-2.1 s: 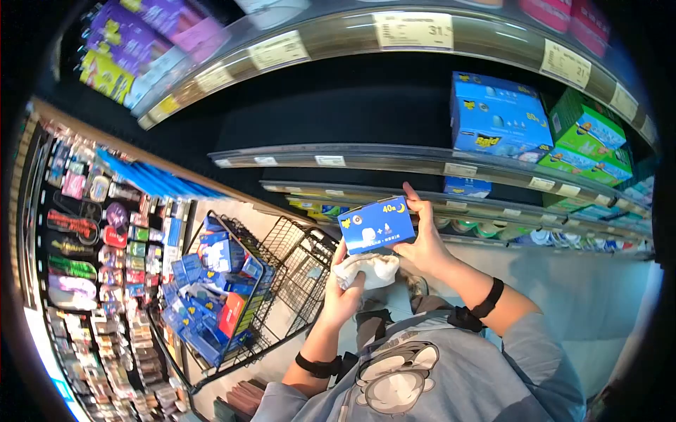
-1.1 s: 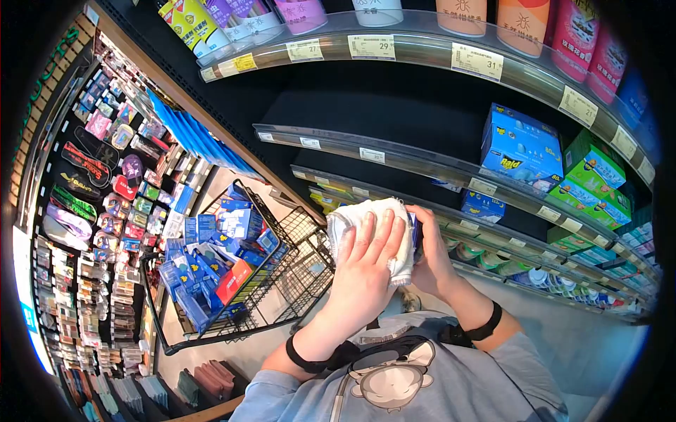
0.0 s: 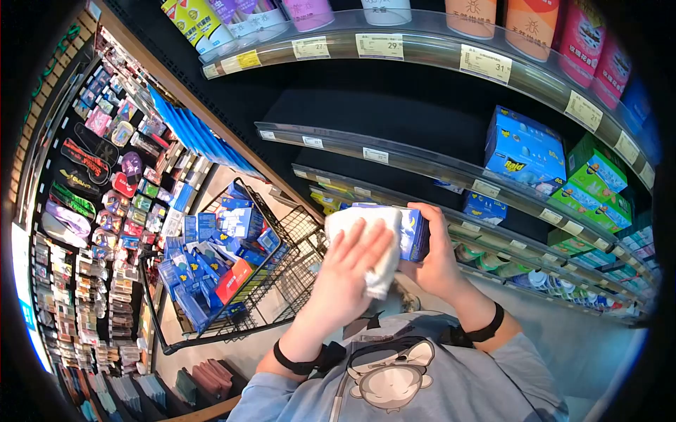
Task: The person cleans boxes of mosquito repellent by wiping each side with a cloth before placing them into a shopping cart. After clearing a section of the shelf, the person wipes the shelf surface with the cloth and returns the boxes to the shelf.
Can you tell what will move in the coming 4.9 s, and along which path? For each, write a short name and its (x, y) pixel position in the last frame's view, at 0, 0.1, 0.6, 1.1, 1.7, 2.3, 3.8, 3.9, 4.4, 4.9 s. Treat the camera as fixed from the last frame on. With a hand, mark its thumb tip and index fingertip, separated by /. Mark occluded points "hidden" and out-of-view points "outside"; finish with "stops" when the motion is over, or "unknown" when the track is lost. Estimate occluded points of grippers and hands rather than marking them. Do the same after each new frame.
white cleaning cloth: (365, 241) (377, 243) (354, 228) (351, 222) (378, 239) (334, 232) (413, 243) (385, 227) (347, 213) (361, 242)
blue Raid 40-night repellent box: (408, 232) (415, 229) (404, 212) (401, 230) (420, 219) (405, 220) (401, 185) (409, 184) (396, 223) (406, 224)
left hand: (377, 279)/(388, 232) (386, 285)/(406, 242) (370, 252)/(371, 216) (355, 246)/(364, 215) (397, 267)/(391, 221) (346, 244)/(343, 222) (416, 272)/(425, 239) (400, 256)/(394, 217) (365, 240)/(363, 206) (344, 254)/(371, 221)
right hand: (394, 257)/(412, 207) (394, 255)/(413, 206) (400, 226)/(426, 194) (409, 242)/(410, 194) (437, 222)/(431, 188) (431, 220)/(414, 205) (436, 199)/(394, 202) (438, 200)/(396, 203) (432, 228)/(425, 200) (425, 231)/(429, 183)

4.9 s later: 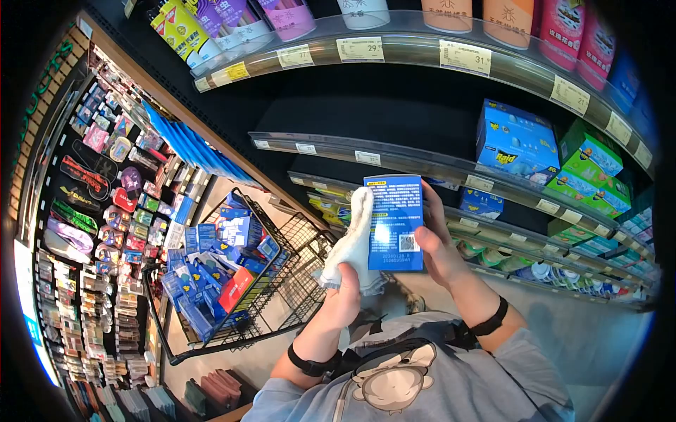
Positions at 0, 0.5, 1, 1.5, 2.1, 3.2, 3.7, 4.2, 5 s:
white cleaning cloth: (352, 243) (378, 243) (385, 239) (316, 245) (319, 224) (297, 223) (289, 252) (215, 296) (210, 330)
blue Raid 40-night repellent box: (395, 223) (402, 201) (412, 203) (378, 215) (383, 221) (379, 213) (334, 248) (252, 272) (207, 314)
left hand: (335, 255)/(362, 222) (398, 279)/(397, 234) (402, 276)/(407, 230) (345, 249)/(336, 216) (322, 238)/(330, 210) (305, 226)/(288, 203) (304, 272)/(292, 242) (233, 310)/(213, 287) (209, 333)/(212, 329)
right hand: (414, 228)/(418, 180) (412, 226)/(435, 168) (411, 230)/(443, 170) (410, 238)/(428, 180) (419, 221)/(406, 196) (416, 212)/(393, 205) (325, 254)/(324, 215) (226, 278)/(230, 252) (193, 312)/(182, 307)

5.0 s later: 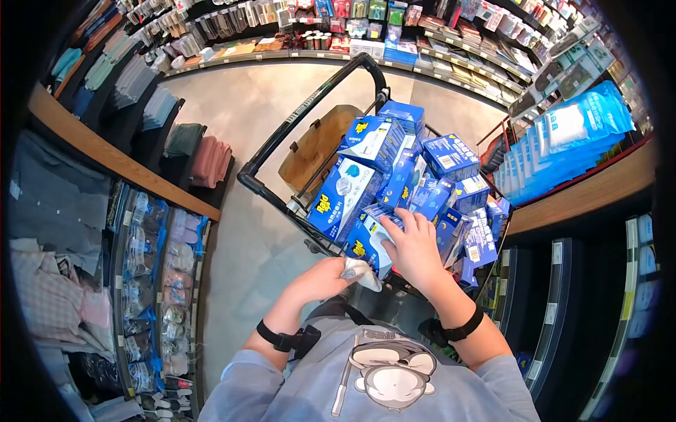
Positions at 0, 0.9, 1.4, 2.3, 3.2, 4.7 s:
white cleaning cloth: (361, 273) (351, 260) (342, 266) (463, 353) (472, 416) outside
left hand: (359, 278)/(361, 271) (353, 264)/(356, 257) (349, 273)/(349, 269) (458, 359)/(460, 353) (476, 417)/(487, 407) outside/(497, 421)
right hand: (387, 244)/(387, 219) (383, 231)/(390, 205) (407, 267)/(416, 240) (492, 379)/(499, 371) outside outside

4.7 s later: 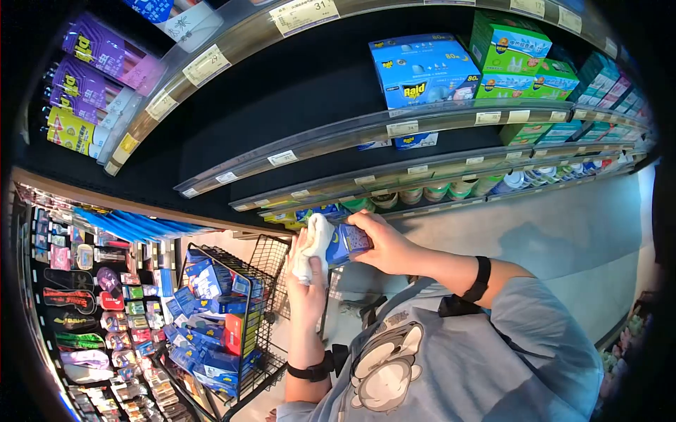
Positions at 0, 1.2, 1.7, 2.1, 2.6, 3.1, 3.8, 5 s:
white cleaning cloth: (313, 246) (285, 223) (291, 249) (297, 236) (286, 266) (291, 235) (273, 261) (263, 259)
blue Raid 112-night refill box: (346, 242) (337, 200) (324, 221) (346, 229) (320, 217) (340, 226) (323, 241) (324, 233)
left hand: (317, 257)/(309, 235) (304, 237)/(293, 213) (247, 238)/(276, 213) (321, 261)/(305, 215) (284, 252)/(277, 234) (309, 246)/(294, 214) (323, 266)/(281, 231) (287, 258)/(272, 229)
right hand: (354, 258)/(347, 225) (377, 173)/(346, 186) (363, 209)/(336, 200) (344, 231)/(337, 211) (345, 247)/(341, 199) (352, 245)/(347, 206) (357, 259)/(341, 197) (347, 251)/(341, 214)

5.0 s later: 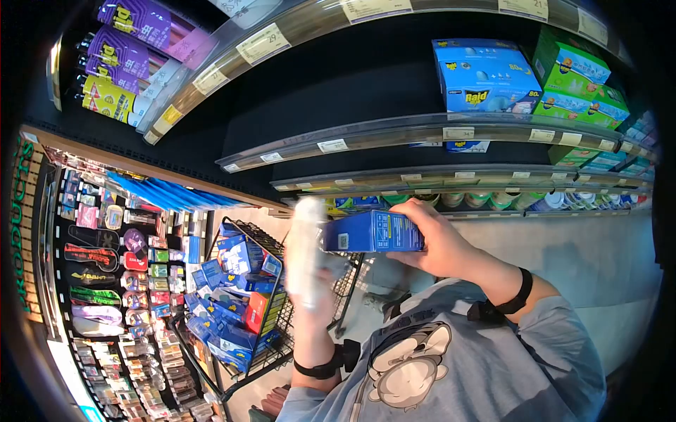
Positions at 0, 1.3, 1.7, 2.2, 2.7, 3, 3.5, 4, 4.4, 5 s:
white cleaning cloth: (306, 251) (250, 294) (254, 314) (225, 327) (209, 336) (202, 328) (221, 283) (352, 236) (434, 187) (452, 155)
blue Raid 112-night refill box: (372, 232) (255, 272) (210, 300) (182, 329) (197, 280) (194, 275) hidden hidden hidden hidden
left hand: (331, 253)/(320, 221) (262, 294)/(251, 274) (247, 309)/(253, 297) (211, 327)/(219, 308) (195, 343)/(204, 326) (190, 331)/(201, 316) (197, 287)/(214, 270) (324, 223)/(345, 220) (433, 193)/(423, 172) (455, 150)/(445, 139)
right hand: (391, 254)/(392, 215) (329, 271)/(309, 243) (277, 294)/(265, 261) (241, 307)/(216, 314) (226, 250)/(229, 241) (228, 251)/(228, 234) (311, 222)/(325, 226) (475, 160)/(486, 135) (473, 158)/(480, 144) (487, 139)/(495, 120)

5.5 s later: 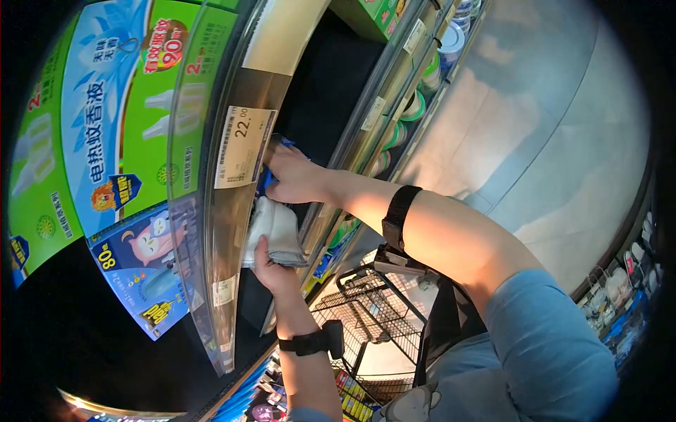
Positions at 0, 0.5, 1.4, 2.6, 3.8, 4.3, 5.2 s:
white cleaning cloth: (275, 234) (279, 249) (299, 270) outside outside outside outside
blue Raid 112-night refill box: (270, 169) (274, 191) (256, 238) outside outside stops
left hand: (258, 238)/(263, 226) (261, 252)/(270, 234) (288, 270)/(284, 254) outside outside outside outside
right hand: (267, 189)/(247, 146) (285, 206)/(260, 160) (279, 231)/(265, 176) outside/(290, 409) outside outside outside/(283, 421)

